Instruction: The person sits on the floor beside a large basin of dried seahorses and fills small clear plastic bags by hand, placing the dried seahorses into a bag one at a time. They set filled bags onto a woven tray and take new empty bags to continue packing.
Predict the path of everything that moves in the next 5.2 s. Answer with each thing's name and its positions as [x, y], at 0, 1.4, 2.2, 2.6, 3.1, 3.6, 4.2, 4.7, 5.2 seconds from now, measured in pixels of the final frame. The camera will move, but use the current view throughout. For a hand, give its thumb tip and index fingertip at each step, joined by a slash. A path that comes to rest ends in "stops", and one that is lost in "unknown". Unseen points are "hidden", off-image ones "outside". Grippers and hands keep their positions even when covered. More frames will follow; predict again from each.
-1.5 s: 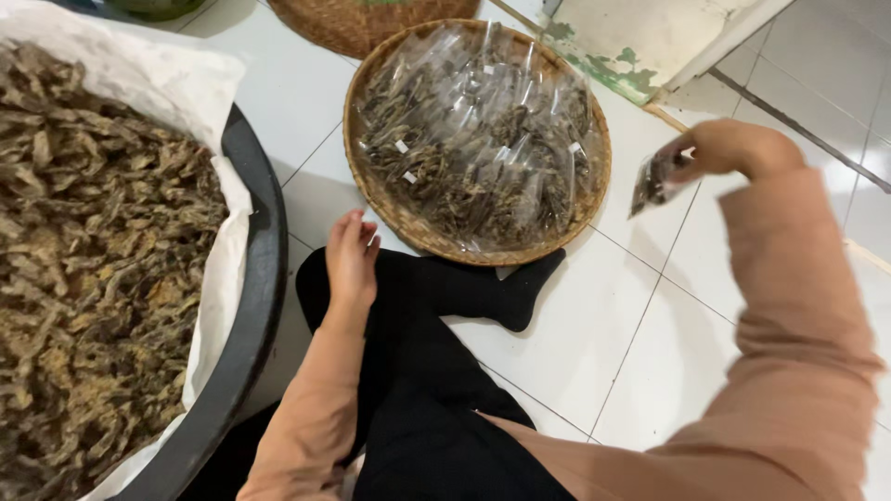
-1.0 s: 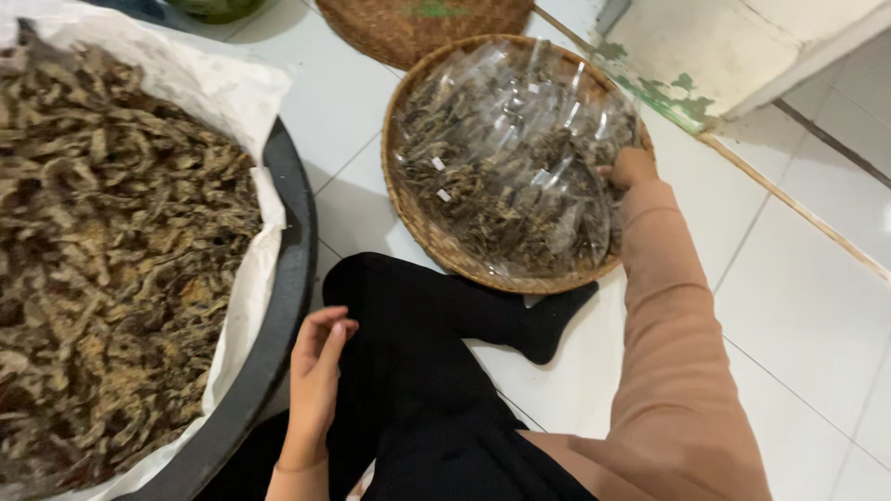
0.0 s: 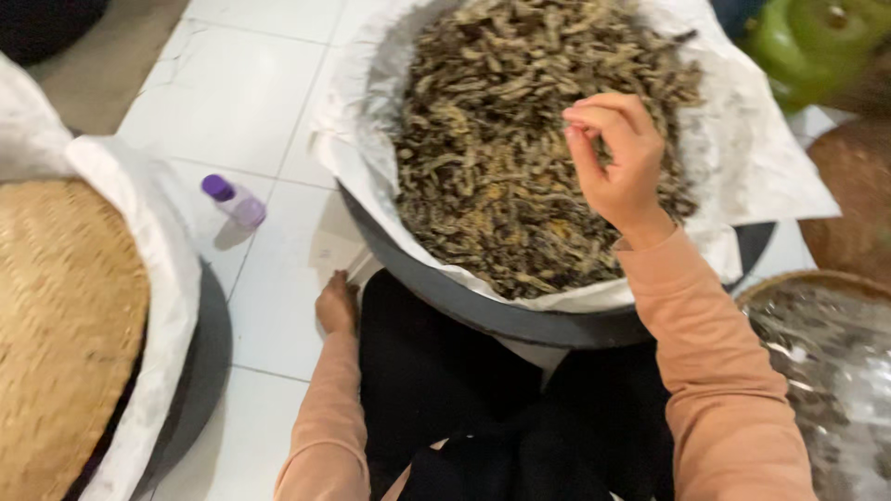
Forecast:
small clear plastic bag with white label: [338, 253] [260, 66] outside outside [531, 11] [514, 56] [555, 52] [564, 67] [585, 61]
handful of dried seahorses: hidden hidden hidden hidden hidden hidden [617, 133] [679, 9] outside
left hand: [349, 279]/[345, 269] [267, 89]/[237, 64] outside outside outside [475, 15]/[476, 33] [498, 43]/[507, 61] [503, 58]/[522, 69] [528, 64]/[553, 72]
right hand: [572, 125]/[570, 115] [509, 20]/[507, 13] [496, 17]/[486, 12] [510, 48]/outside [533, 63]/outside [588, 230]/[560, 183] [622, 157]/[617, 149] [690, 32]/[698, 1] [672, 9]/outside

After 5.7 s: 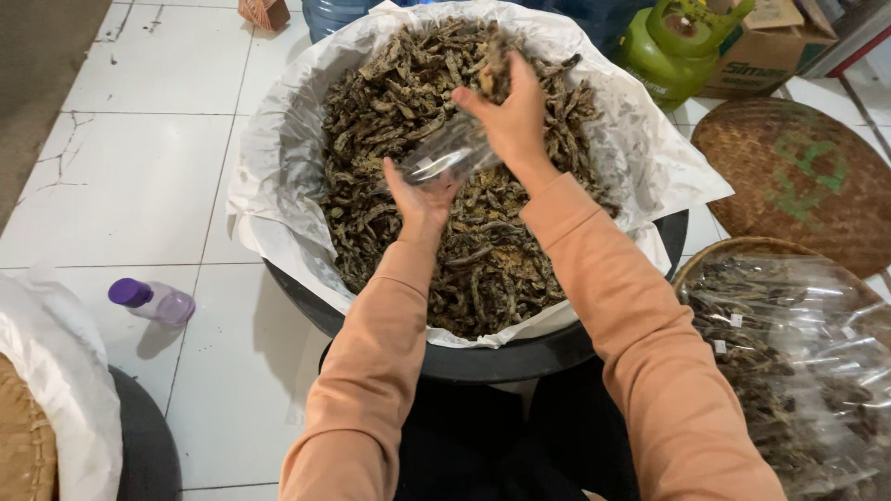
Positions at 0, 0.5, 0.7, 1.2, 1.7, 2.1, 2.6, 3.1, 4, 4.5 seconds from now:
small clear plastic bag with white label: [448, 150] [437, 159] [395, 145] [400, 147] [403, 152] [422, 172] [429, 162] [422, 182] [398, 166] [390, 165]
handful of dried seahorses: [491, 72] [440, 166] [389, 173] [389, 173] [389, 178] hidden hidden hidden hidden hidden
left hand: [383, 161]/[424, 151] [365, 186]/[406, 159] [333, 193]/[373, 162] [330, 188]/[373, 161] [332, 191]/[376, 167] [348, 186]/[405, 163] [349, 203]/[401, 171] [354, 195]/[382, 164] [388, 158]/[403, 153] [358, 156]/[371, 148]
right hand: [455, 88]/[484, 72] [481, 124]/[463, 112] [464, 210]/[469, 154] [495, 344]/[440, 337] [487, 232]/[469, 223] [479, 159]/[466, 137] [456, 97]/[469, 87] [450, 176]/[461, 159] [440, 191]/[425, 172] [537, 238]/[562, 198]

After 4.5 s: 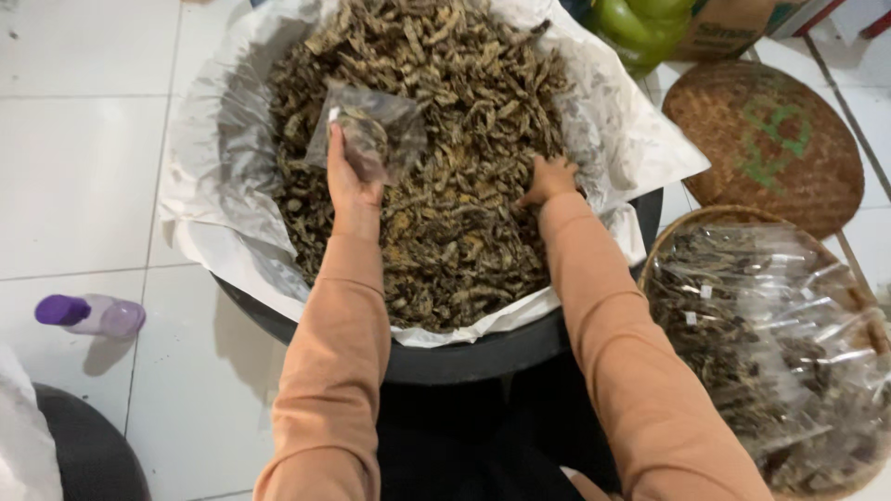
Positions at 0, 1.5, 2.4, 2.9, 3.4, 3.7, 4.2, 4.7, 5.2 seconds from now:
small clear plastic bag with white label: [366, 132] [379, 138] [371, 127] [349, 126] [369, 120] [353, 115] [386, 142] [381, 150] [369, 131]
left hand: [331, 123]/[345, 114] [353, 138]/[372, 129] [354, 135]/[368, 125] [333, 131]/[353, 121] [353, 125]/[372, 115] [326, 119]/[350, 107] [373, 126]/[386, 123] [376, 138]/[380, 137] [371, 129]/[379, 125]
right hand: [520, 202]/[542, 161] [434, 141]/[448, 151] [459, 144]/[462, 142] [416, 160]/[409, 146] [445, 132]/[443, 124] [428, 146]/[428, 143] [420, 145]/[420, 143] [426, 129]/[434, 136] [402, 160]/[388, 136]

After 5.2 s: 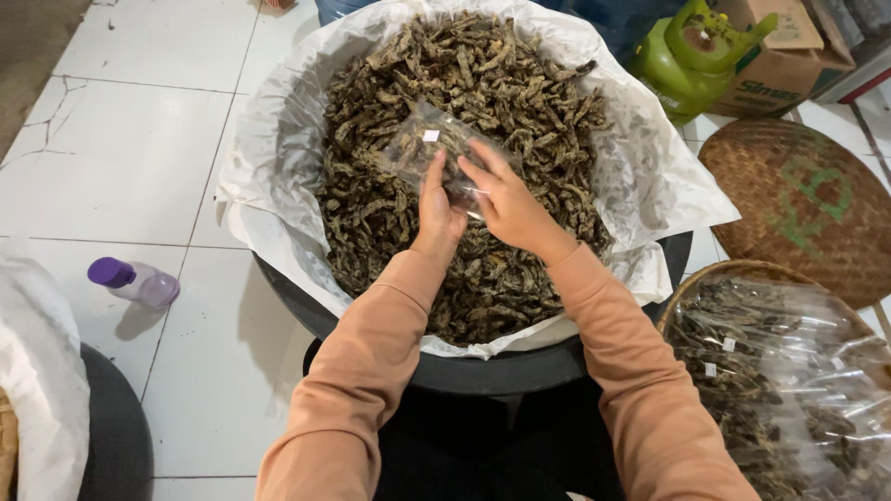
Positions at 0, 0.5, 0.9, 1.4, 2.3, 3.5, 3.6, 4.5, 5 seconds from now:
small clear plastic bag with white label: [443, 156] [400, 148] [403, 150] [406, 157] [529, 156] [873, 463] [876, 460] [876, 448] [876, 438]
small clear plastic bag with white label: hidden hidden hidden hidden hidden hidden hidden [202, 384] [535, 117]
left hand: [441, 154]/[446, 151] [385, 146]/[398, 139] [384, 146]/[396, 140] [386, 153]/[398, 144] [527, 164]/[553, 164] [458, 437]/[464, 426] [387, 413]/[382, 399] [247, 383]/[231, 381] [535, 189]/[522, 184]
right hand: [475, 187]/[466, 164] [490, 205]/[483, 187] [491, 243]/[484, 237] [478, 223]/[467, 203] [579, 192]/[601, 169] outside outside [597, 251]/[605, 231] [632, 146]/[598, 139]

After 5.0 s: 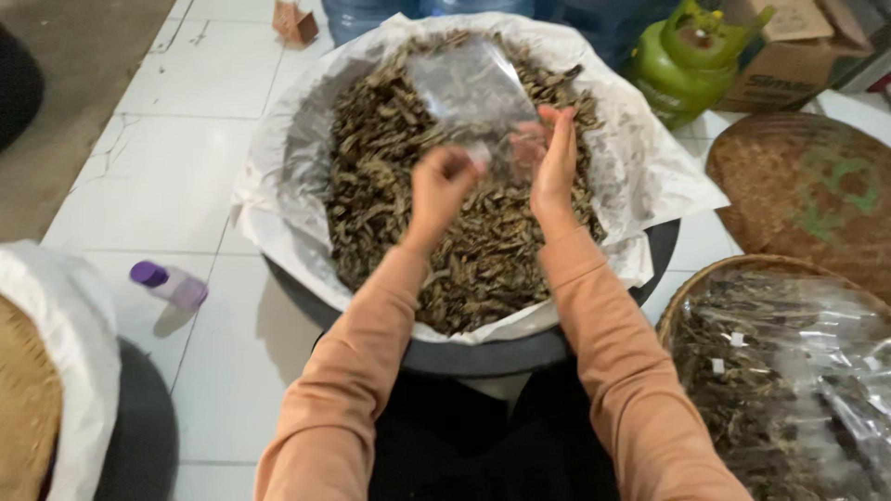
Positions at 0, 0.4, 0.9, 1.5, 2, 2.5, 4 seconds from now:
small clear plastic bag with white label: [473, 95] [508, 183] [411, 109] [432, 126] [498, 175] [406, 170] [437, 178]
left hand: [480, 162]/[469, 159] [460, 165]/[461, 153] [411, 154]/[408, 161] [462, 174]/[464, 135] [462, 153]/[435, 132] [351, 145]/[352, 155] [395, 157]/[415, 174]
right hand: [564, 114]/[536, 112] [557, 119]/[555, 123] [476, 164]/[469, 154] [472, 171]/[465, 136] [494, 142]/[496, 119] [552, 167]/[562, 173] [512, 195]/[499, 182]

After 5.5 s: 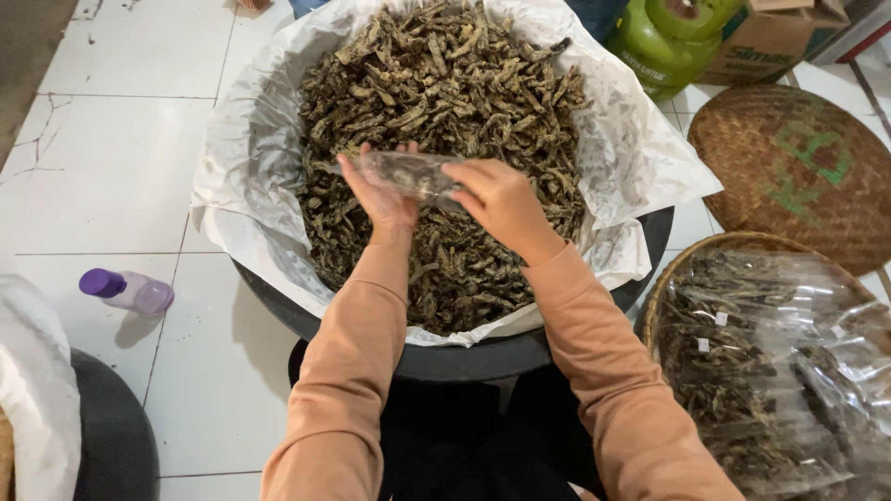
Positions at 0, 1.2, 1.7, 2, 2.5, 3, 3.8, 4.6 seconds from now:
small clear plastic bag with white label: [404, 174] [406, 150] [416, 145] [370, 149] [366, 154] [407, 146] [412, 148] [378, 139]
left hand: [340, 158]/[370, 142] [388, 146]/[400, 138] [408, 151]/[429, 144] [352, 149]/[374, 139] [340, 154]/[361, 142] [386, 154]/[413, 140] [371, 139]/[392, 128] [339, 136]/[361, 125]
right hand: [459, 187]/[457, 174] [455, 176]/[447, 154] [449, 183]/[435, 155] [472, 194]/[473, 162] [473, 210]/[473, 208] [456, 163]/[465, 163] [452, 172]/[446, 157] [420, 218]/[397, 184]

